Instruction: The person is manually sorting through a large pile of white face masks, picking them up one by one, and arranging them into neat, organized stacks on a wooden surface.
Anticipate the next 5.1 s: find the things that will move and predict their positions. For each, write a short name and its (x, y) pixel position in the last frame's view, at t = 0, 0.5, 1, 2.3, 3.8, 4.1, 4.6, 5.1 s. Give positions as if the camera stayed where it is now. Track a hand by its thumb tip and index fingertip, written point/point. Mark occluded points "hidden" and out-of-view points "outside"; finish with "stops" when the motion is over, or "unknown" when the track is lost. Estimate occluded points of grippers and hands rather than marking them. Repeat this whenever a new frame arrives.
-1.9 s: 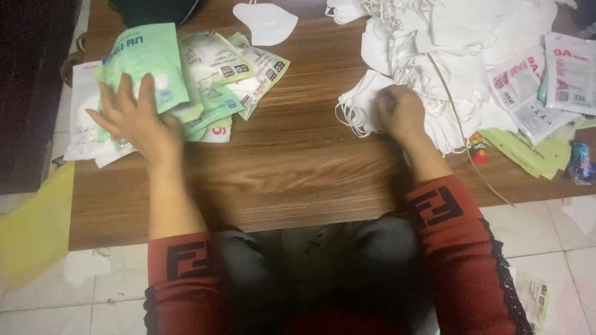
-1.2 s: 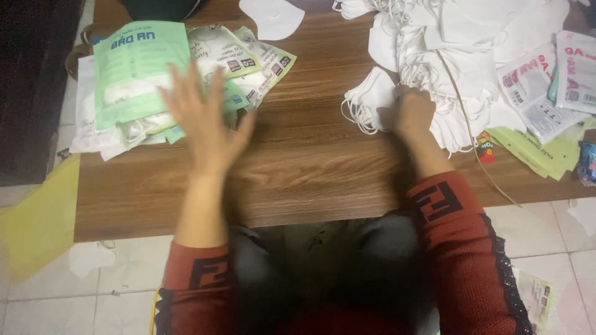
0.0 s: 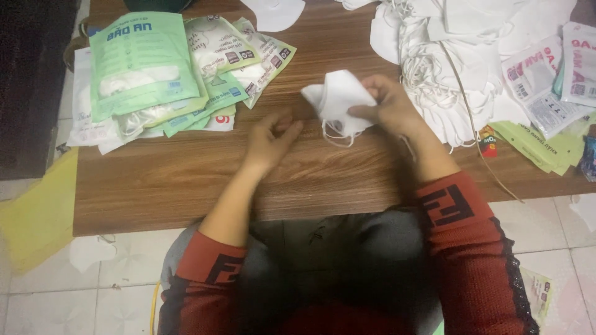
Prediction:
neat stack of white masks: (343, 98) (304, 122) (319, 131) (290, 130) (296, 131) (296, 133) (297, 137) (299, 137)
small bunch of white masks: (346, 102) (340, 107) (352, 92) (345, 111) (348, 109) (344, 111) (318, 130) hidden
left hand: (301, 124)/(292, 114) (286, 117)/(296, 122) (291, 121)/(298, 127) (273, 117)/(274, 119) (272, 117)/(276, 110) (277, 120)/(287, 109) (284, 110)/(285, 109) (278, 114)/(281, 113)
right hand: (346, 114)/(355, 90) (343, 120)/(345, 98) (331, 141)/(330, 119) (356, 116)/(362, 103) (358, 111)/(368, 96) (357, 114)/(361, 103) (325, 130)/(323, 118) (373, 90)/(378, 86)

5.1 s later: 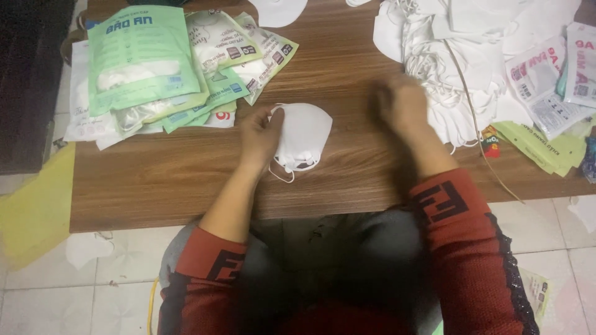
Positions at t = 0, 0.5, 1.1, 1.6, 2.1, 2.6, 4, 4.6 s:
bunch of white masks: (436, 98) (436, 91) (368, 90) (362, 100) (361, 108) (363, 118) (362, 111) (364, 130)
white face mask: hidden hidden hidden hidden hidden (358, 89) (305, 128) hidden
white face mask: hidden hidden hidden hidden hidden hidden (361, 107) (350, 98)
right hand: (376, 89)/(382, 85) (446, 75)/(444, 76) (371, 123)/(361, 113) (386, 82)/(386, 76) (370, 101)/(384, 72) (374, 85)/(379, 75) (369, 104)/(382, 79) (365, 84)/(372, 80)

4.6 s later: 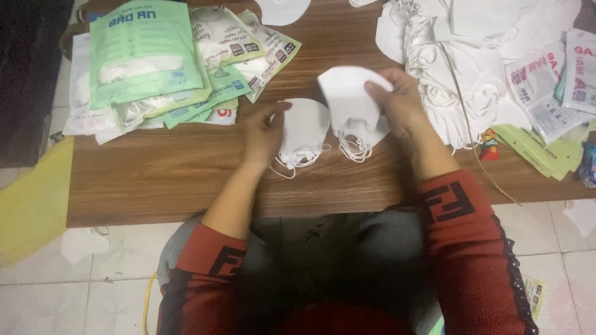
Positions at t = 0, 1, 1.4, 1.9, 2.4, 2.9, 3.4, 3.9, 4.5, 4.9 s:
neat stack of white masks: (302, 130) (302, 135) (305, 134) (305, 135) (305, 136) (299, 135) (305, 143) (308, 137) stops
bunch of white masks: (365, 130) (360, 122) (359, 121) (360, 116) (356, 124) (364, 138) (361, 129) (358, 121) (364, 111) (363, 97)
white face mask: (352, 98) (305, 131) (306, 129) (306, 130) (306, 131) (300, 129) hidden hidden hidden hidden
white face mask: hidden hidden hidden hidden (356, 120) (349, 117) (320, 138) (314, 131) stops
white face mask: hidden hidden hidden hidden hidden hidden hidden hidden (364, 109) (363, 95)
left hand: (281, 113)/(289, 103) (284, 110)/(284, 110) (282, 116)/(283, 113) (285, 113)/(285, 110) (286, 114)/(287, 113) (282, 112)/(285, 110) (296, 115)/(296, 111) (286, 112)/(288, 109) (284, 113)/(287, 111) (282, 115)/(285, 110)
right hand: (367, 84)/(374, 81) (367, 113)/(377, 99) (373, 107)/(374, 100) (380, 95)/(378, 96) (373, 103)/(368, 101) (364, 94)/(360, 92) (335, 113)/(332, 109) (362, 106)/(364, 98) (377, 97)/(377, 90) (384, 80)/(386, 76)

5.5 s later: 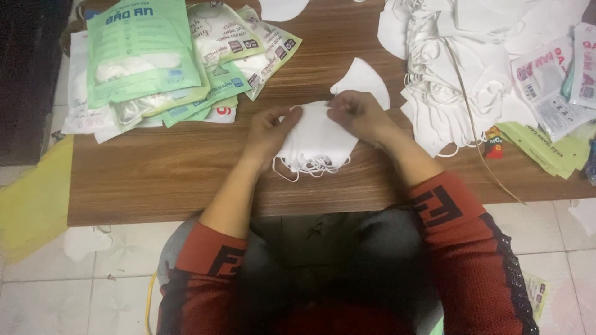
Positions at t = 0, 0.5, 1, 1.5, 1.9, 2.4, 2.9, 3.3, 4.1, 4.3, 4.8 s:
neat stack of white masks: (309, 139) (312, 138) (308, 134) (314, 134) (309, 122) (314, 122) (314, 125) (316, 132) (306, 98) (303, 102) (299, 112)
bunch of white masks: (361, 82) (358, 86) (369, 71) (319, 127) hidden hidden hidden hidden hidden hidden hidden
large bunch of white masks: hidden hidden hidden hidden outside outside outside outside (428, 33) (422, 33) (396, 36)
white face mask: hidden hidden hidden hidden hidden hidden hidden hidden hidden (429, 47) (426, 28)
left hand: (302, 110)/(300, 109) (293, 113)/(294, 112) (285, 109)/(291, 113) (291, 110)/(292, 111) (290, 100)/(291, 103) (291, 97)/(290, 100) (290, 103)/(293, 106) (293, 108)/(292, 109) (272, 81)/(274, 79) (264, 82)/(270, 81) (272, 101)/(273, 86)
right hand: (330, 111)/(327, 107) (369, 94)/(386, 84) (383, 73)/(386, 67) (328, 121)/(330, 116) (362, 113)/(366, 105) (395, 87)/(400, 78) (471, 15)/(516, 27) (483, 38)/(512, 39) (455, 61)/(471, 49) (406, 85)/(443, 52) (424, 60)/(418, 50)

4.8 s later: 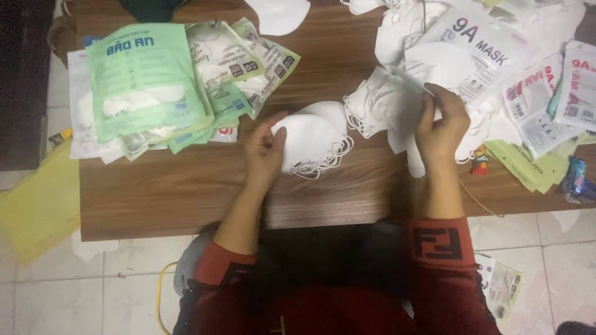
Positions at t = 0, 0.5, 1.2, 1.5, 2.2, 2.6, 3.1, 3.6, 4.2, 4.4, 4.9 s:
neat stack of white masks: (308, 141) (315, 152) (307, 143) (307, 143) (306, 144) (312, 142) (322, 170) (315, 156) (312, 159) stops
white face mask: (433, 67) (327, 154) (307, 140) (307, 140) (307, 140) (310, 139) hidden hidden hidden hidden hidden
white face mask: hidden hidden (414, 114) (415, 117) (417, 121) (391, 128) (329, 170) (317, 153) (319, 149) (323, 146) (361, 121)
left hand: (282, 131)/(283, 116) (286, 129)/(291, 121) (279, 132)/(283, 121) (280, 128)/(282, 118) (281, 130)/(284, 121) (287, 129)/(288, 121) (315, 151)/(318, 147) (295, 135)/(298, 133) (295, 132)/(302, 138) (299, 130)/(307, 139) (306, 145)/(302, 137)
right hand: (429, 95)/(425, 87) (335, 143)/(336, 140) (415, 137)/(423, 101) (413, 144)/(422, 102) (439, 114)/(454, 105) (417, 105)/(425, 99) (324, 147)/(326, 136) (328, 143)/(332, 131) (342, 134)/(344, 130) (346, 132)/(348, 128) (384, 112)/(390, 110)

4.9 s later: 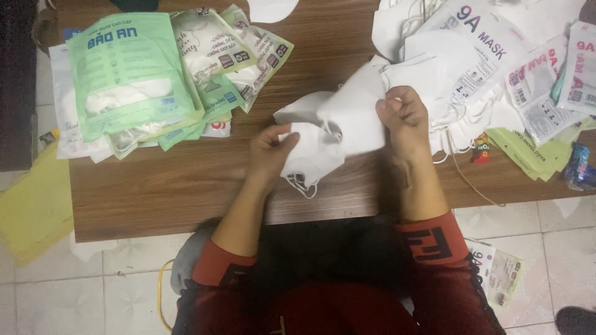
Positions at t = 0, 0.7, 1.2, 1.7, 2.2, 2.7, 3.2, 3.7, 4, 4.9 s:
neat stack of white masks: (309, 155) (317, 150) (311, 139) (311, 142) (308, 138) (317, 155) (306, 149) (313, 151) (313, 149) (303, 141)
white face mask: (357, 112) (320, 146) (313, 136) (313, 138) (310, 134) hidden hidden hidden hidden hidden
white face mask: hidden hidden (410, 90) (410, 88) (414, 88) (326, 156) (348, 138) (315, 148) (315, 146) (304, 139)
white face mask: hidden hidden hidden hidden hidden hidden hidden (411, 84) (408, 93) (371, 122)
left hand: (300, 138)/(296, 130) (299, 139)/(297, 112) (291, 135)/(291, 121) (290, 133)/(291, 122) (286, 128)/(288, 120) (302, 134)/(301, 128) (293, 127)/(297, 127) (297, 131)/(299, 134) (293, 128)/(296, 132) (284, 124)/(287, 126)
right hand: (381, 101)/(388, 99) (341, 123)/(347, 113) (414, 104)/(438, 82) (416, 104)/(436, 87) (442, 80)/(436, 74) (326, 136)/(320, 135) (351, 117)/(351, 111) (387, 99)/(390, 88) (420, 100)/(444, 84) (395, 110)/(396, 103)

